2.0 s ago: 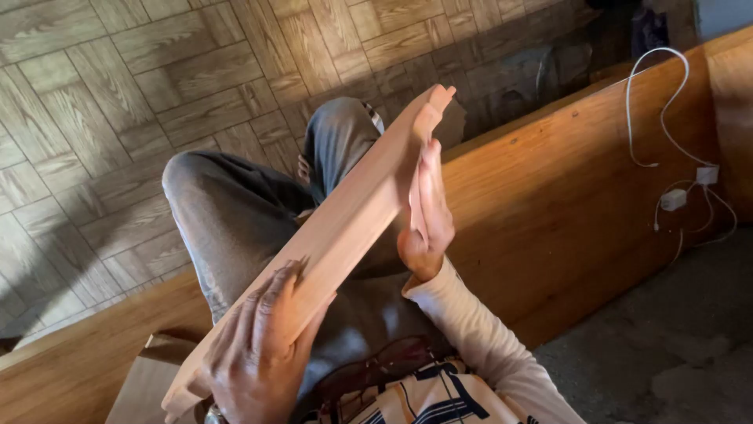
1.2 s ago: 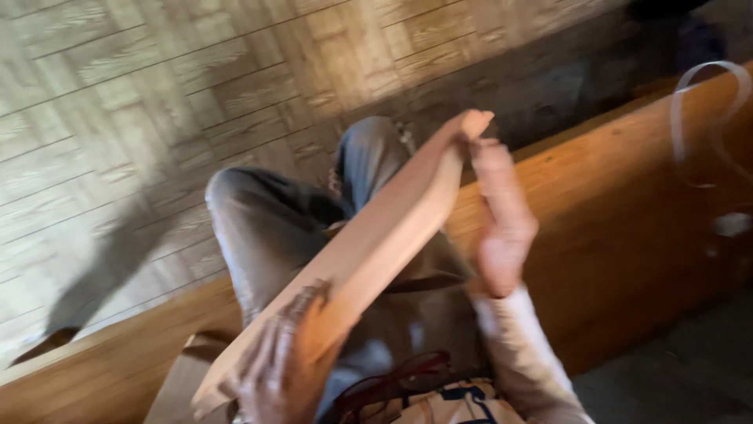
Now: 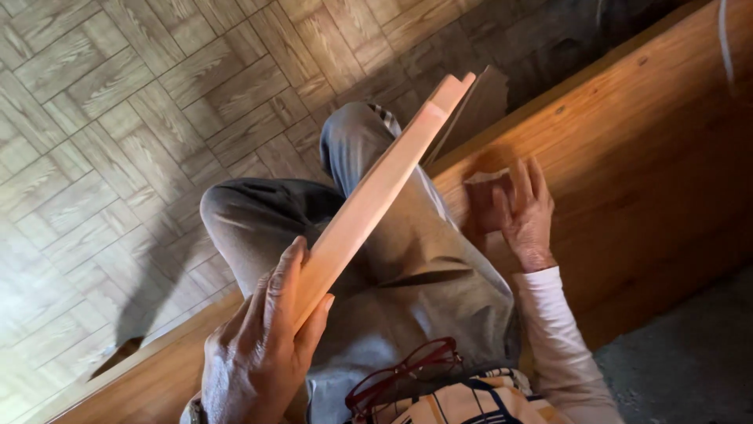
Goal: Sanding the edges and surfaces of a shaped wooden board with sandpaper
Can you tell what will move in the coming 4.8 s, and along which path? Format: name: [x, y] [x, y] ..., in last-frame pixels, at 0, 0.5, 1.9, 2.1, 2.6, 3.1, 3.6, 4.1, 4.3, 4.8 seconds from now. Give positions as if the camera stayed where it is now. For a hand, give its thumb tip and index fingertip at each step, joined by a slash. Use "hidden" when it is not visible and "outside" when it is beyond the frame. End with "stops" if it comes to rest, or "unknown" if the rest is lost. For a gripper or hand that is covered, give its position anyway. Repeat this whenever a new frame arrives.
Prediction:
shaped wooden board: [353, 224] [366, 239] [358, 242] [353, 248] [350, 219] [350, 233] [367, 223] [363, 217] stops
pink sandpaper piece: [487, 201] [487, 201] [487, 201] [487, 201] [461, 200] [455, 198] [477, 178] [483, 178] [476, 190] [437, 202]
left hand: [327, 293]/[295, 244] [354, 314]/[338, 277] [346, 319]/[341, 281] [344, 319]/[338, 283] [312, 297]/[289, 258] [335, 300]/[313, 271] [332, 318]/[310, 264] [323, 305]/[306, 260] [320, 304]/[305, 262] [318, 303]/[300, 261]
right hand: [498, 189]/[516, 159] [411, 340]/[381, 315] [484, 207]/[516, 170] [483, 208]/[516, 177] [472, 206]/[487, 189] [453, 202]/[454, 191] [482, 187]/[482, 204] [500, 186]/[492, 167] [501, 192]/[483, 175] [439, 230]/[440, 194]

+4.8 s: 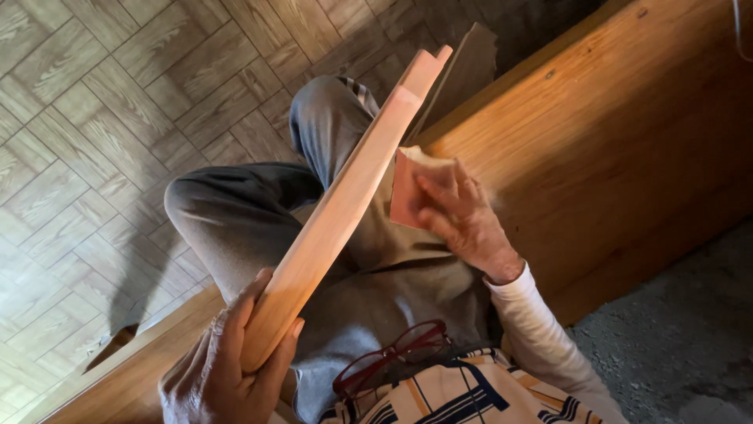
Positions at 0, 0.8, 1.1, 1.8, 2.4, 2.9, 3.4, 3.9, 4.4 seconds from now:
pink sandpaper piece: [420, 188] [469, 177] [417, 191] [387, 173] [478, 138] [429, 243] [424, 226] [421, 222] [421, 233]
left hand: [289, 317]/[263, 276] [290, 316]/[263, 279] [292, 312]/[268, 277] [294, 312]/[269, 274] [294, 308]/[276, 270] [301, 313]/[280, 273] [304, 322]/[277, 274] [298, 323]/[275, 273] [301, 329]/[279, 275]
right hand: [423, 217]/[422, 179] [513, 185]/[509, 193] [438, 174]/[440, 124] [352, 224]/[400, 138] [441, 193]/[433, 139] [423, 230]/[415, 214] [402, 248]/[404, 183] [399, 234]/[411, 177] [397, 219]/[400, 190]

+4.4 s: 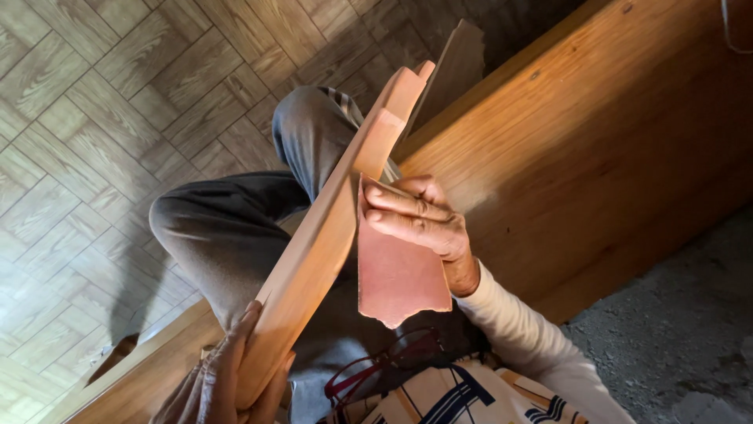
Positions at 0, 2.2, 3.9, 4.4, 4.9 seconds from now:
shaped wooden board: [315, 247] [318, 301] hidden hidden [321, 261]
pink sandpaper piece: [399, 258] [488, 343] [415, 280] [413, 269] [415, 245]
left hand: [283, 358]/[257, 306] outside/[211, 409] unknown
right hand: [375, 244]/[375, 217] [498, 355]/[436, 303] [395, 263]/[383, 238] [404, 266]/[381, 227] [424, 282]/[400, 208]

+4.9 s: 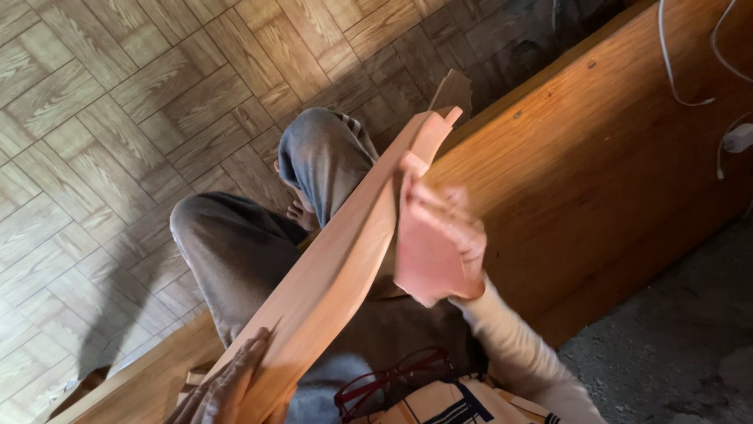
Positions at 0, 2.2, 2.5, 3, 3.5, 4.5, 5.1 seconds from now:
shaped wooden board: [329, 273] [316, 265] [314, 266] [317, 267] [321, 267] [336, 274] [333, 271]
pink sandpaper piece: [429, 245] [408, 241] [397, 272] [416, 280] [417, 280] [488, 246] [426, 254]
left hand: [279, 393]/[258, 335] [263, 368]/[239, 325] [263, 368]/[239, 329] [263, 367]/[246, 327] [266, 373]/[252, 329] [278, 372]/[262, 331] [274, 400]/[272, 346]
right hand: [438, 277]/[416, 213] [406, 224]/[396, 193] [379, 253]/[376, 228] [401, 311]/[389, 233] [414, 318]/[391, 235] [475, 260]/[456, 203] [416, 256]/[429, 170]

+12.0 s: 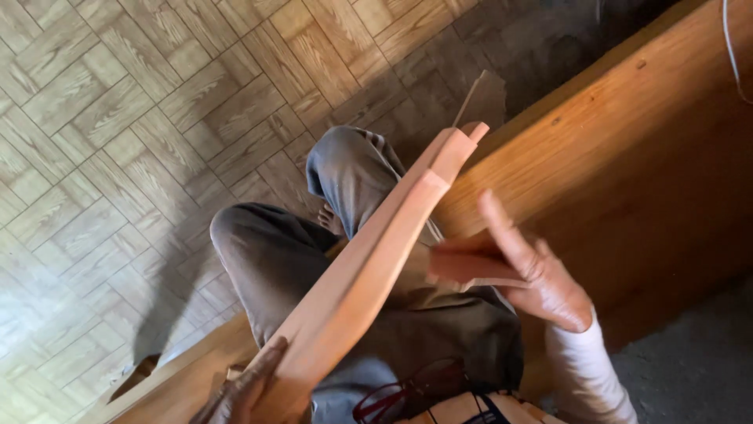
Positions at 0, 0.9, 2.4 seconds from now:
shaped wooden board: hidden [348, 267] [328, 299]
pink sandpaper piece: [473, 267] [437, 243] [562, 235]
right hand: [460, 248]/[462, 230] [466, 239]/[458, 176] [519, 220]/[515, 194]

